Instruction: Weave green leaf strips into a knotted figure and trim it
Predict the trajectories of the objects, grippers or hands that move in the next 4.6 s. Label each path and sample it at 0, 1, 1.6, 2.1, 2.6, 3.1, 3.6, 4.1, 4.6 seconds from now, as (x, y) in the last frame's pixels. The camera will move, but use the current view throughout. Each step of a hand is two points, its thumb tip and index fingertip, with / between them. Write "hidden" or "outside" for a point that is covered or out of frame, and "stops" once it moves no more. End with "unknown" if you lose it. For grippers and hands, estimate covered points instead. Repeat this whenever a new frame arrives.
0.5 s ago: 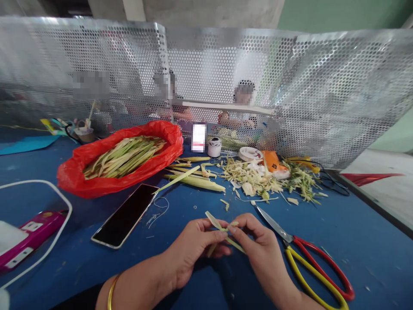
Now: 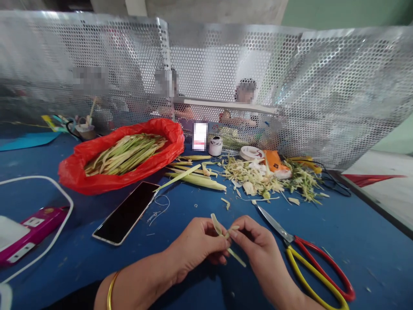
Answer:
woven green leaf figure: (226, 237) (231, 255) (223, 215) (223, 222) (218, 217) (219, 224) (219, 225) (221, 224) (225, 228)
left hand: (234, 241)/(230, 243) (237, 250)/(228, 265) (228, 219)/(230, 214) (230, 228)/(229, 219) (221, 221)/(222, 213) (230, 225)/(223, 226) (227, 221)/(222, 223) (225, 222)/(222, 218) (229, 223)/(229, 226)
right hand: (229, 230)/(233, 240) (229, 228)/(232, 240) (237, 230)/(236, 240) (222, 238)/(226, 252) (235, 230)/(232, 223) (230, 233)/(229, 246) (233, 243)/(223, 247) (233, 237)/(229, 248) (238, 218)/(236, 224)

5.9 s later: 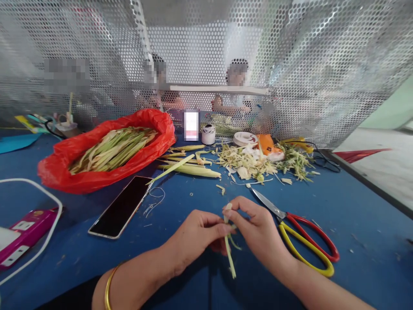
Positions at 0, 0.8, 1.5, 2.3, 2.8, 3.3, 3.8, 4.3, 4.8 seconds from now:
woven green leaf figure: (227, 231) (214, 209) (219, 210) (213, 207) (223, 224) (218, 207) (218, 206) (212, 200) (222, 206)
left hand: (236, 226)/(233, 240) (219, 205)/(219, 207) (218, 203)/(227, 206) (219, 204)/(219, 207) (228, 221)/(231, 222) (221, 209)/(227, 208) (224, 209)/(223, 202) (219, 203)/(218, 197) (235, 227)/(229, 203)
right hand: (229, 206)/(228, 215) (228, 212)/(227, 221) (227, 209)/(223, 212) (228, 215)/(222, 218) (227, 206)/(230, 217) (241, 192)/(239, 195) (218, 220)/(221, 235) (223, 208)/(225, 220) (234, 193)/(235, 199)

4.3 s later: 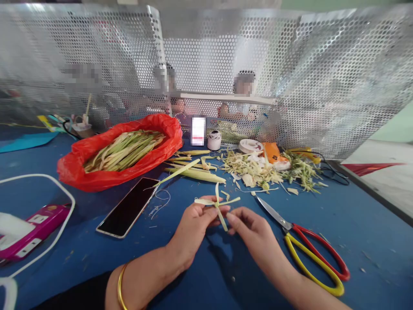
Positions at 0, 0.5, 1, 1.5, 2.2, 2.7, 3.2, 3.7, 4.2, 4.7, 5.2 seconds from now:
woven green leaf figure: (217, 205) (228, 212) (230, 224) (223, 217) (233, 226) (226, 217) (225, 217) (223, 218) (225, 219) (225, 221) (223, 217)
left hand: (225, 209)/(223, 203) (241, 234)/(235, 209) (236, 229)/(234, 220) (232, 220)/(229, 212) (236, 223)/(239, 222) (229, 217)/(229, 213) (230, 215)/(232, 216) (229, 212)/(233, 214) (232, 218)/(232, 213) (227, 217)/(231, 214) (226, 212)/(227, 209)
right hand: (229, 214)/(230, 226) (240, 199)/(241, 206) (241, 211)/(239, 217) (243, 208)/(242, 210) (248, 216)/(240, 220) (239, 222)/(231, 228) (237, 225)/(226, 230) (233, 230)/(222, 230) (228, 245)/(214, 235) (228, 220)/(231, 231) (231, 217)/(230, 222)

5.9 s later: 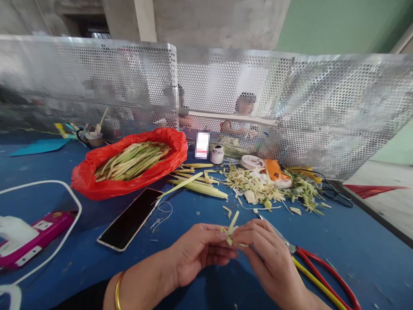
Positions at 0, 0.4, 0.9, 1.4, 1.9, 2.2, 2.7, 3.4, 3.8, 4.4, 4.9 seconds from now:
woven green leaf figure: (230, 232) (231, 236) (229, 235) (228, 236) (230, 239) (228, 235) (234, 244) (227, 230) (227, 234) (230, 239) (230, 240)
left hand: (233, 234)/(237, 238) (238, 236)/(240, 242) (233, 233)/(236, 236) (232, 234)/(235, 234) (234, 238)/(239, 235) (233, 234)/(236, 230) (237, 245)/(236, 246) (227, 230)/(222, 228) (230, 237)/(223, 233) (235, 241)/(225, 237) (236, 242)/(226, 239)
right hand: (244, 240)/(235, 246) (241, 256)/(225, 257) (237, 248)/(227, 253) (240, 253)/(229, 251) (241, 237)/(235, 246) (240, 241)/(235, 249) (239, 235)/(238, 246) (234, 231)/(236, 232) (235, 237)/(231, 240) (233, 234)/(233, 238) (236, 243)/(233, 245)

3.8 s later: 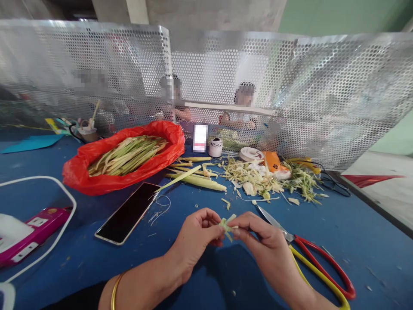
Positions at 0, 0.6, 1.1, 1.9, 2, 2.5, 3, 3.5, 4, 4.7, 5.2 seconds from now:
woven green leaf figure: (225, 226) (228, 230) (228, 231) (229, 236) (229, 236) (228, 232) (235, 251) (239, 254) (239, 255) (227, 232) (225, 219)
left hand: (228, 228)/(221, 224) (233, 232)/(223, 229) (234, 233)/(224, 230) (229, 238)/(228, 230) (230, 237)/(228, 232) (233, 238)/(231, 237) (234, 257)/(238, 260) (243, 256)/(237, 260) (244, 255)/(238, 264) (232, 226)/(231, 232) (233, 227)/(233, 223)
right hand: (233, 228)/(229, 232) (231, 226)/(231, 229) (234, 234)/(230, 236) (233, 235)/(232, 236) (234, 234)/(233, 236) (234, 231)/(230, 233) (235, 235)/(237, 240) (234, 226)/(237, 234) (233, 226)/(234, 233) (240, 223)/(241, 226) (226, 234)/(227, 247)

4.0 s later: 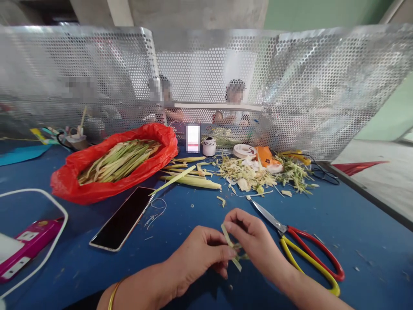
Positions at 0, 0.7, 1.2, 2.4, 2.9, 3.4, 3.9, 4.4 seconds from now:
woven green leaf figure: (234, 251) (221, 229) (219, 217) (219, 226) (220, 223) (222, 231) (225, 242) (223, 247)
left hand: (238, 250)/(232, 260) (225, 223)/(225, 229) (226, 224)/(226, 220) (226, 226)/(224, 222) (227, 230)/(223, 223) (227, 223)/(227, 233) (232, 241)/(229, 245) (234, 255)/(219, 238)
right hand: (227, 223)/(228, 230) (234, 220)/(235, 222) (220, 231)/(223, 244) (222, 225)/(226, 235) (223, 230)/(228, 242) (227, 219)/(228, 226) (228, 221)/(234, 233) (221, 235)/(229, 247)

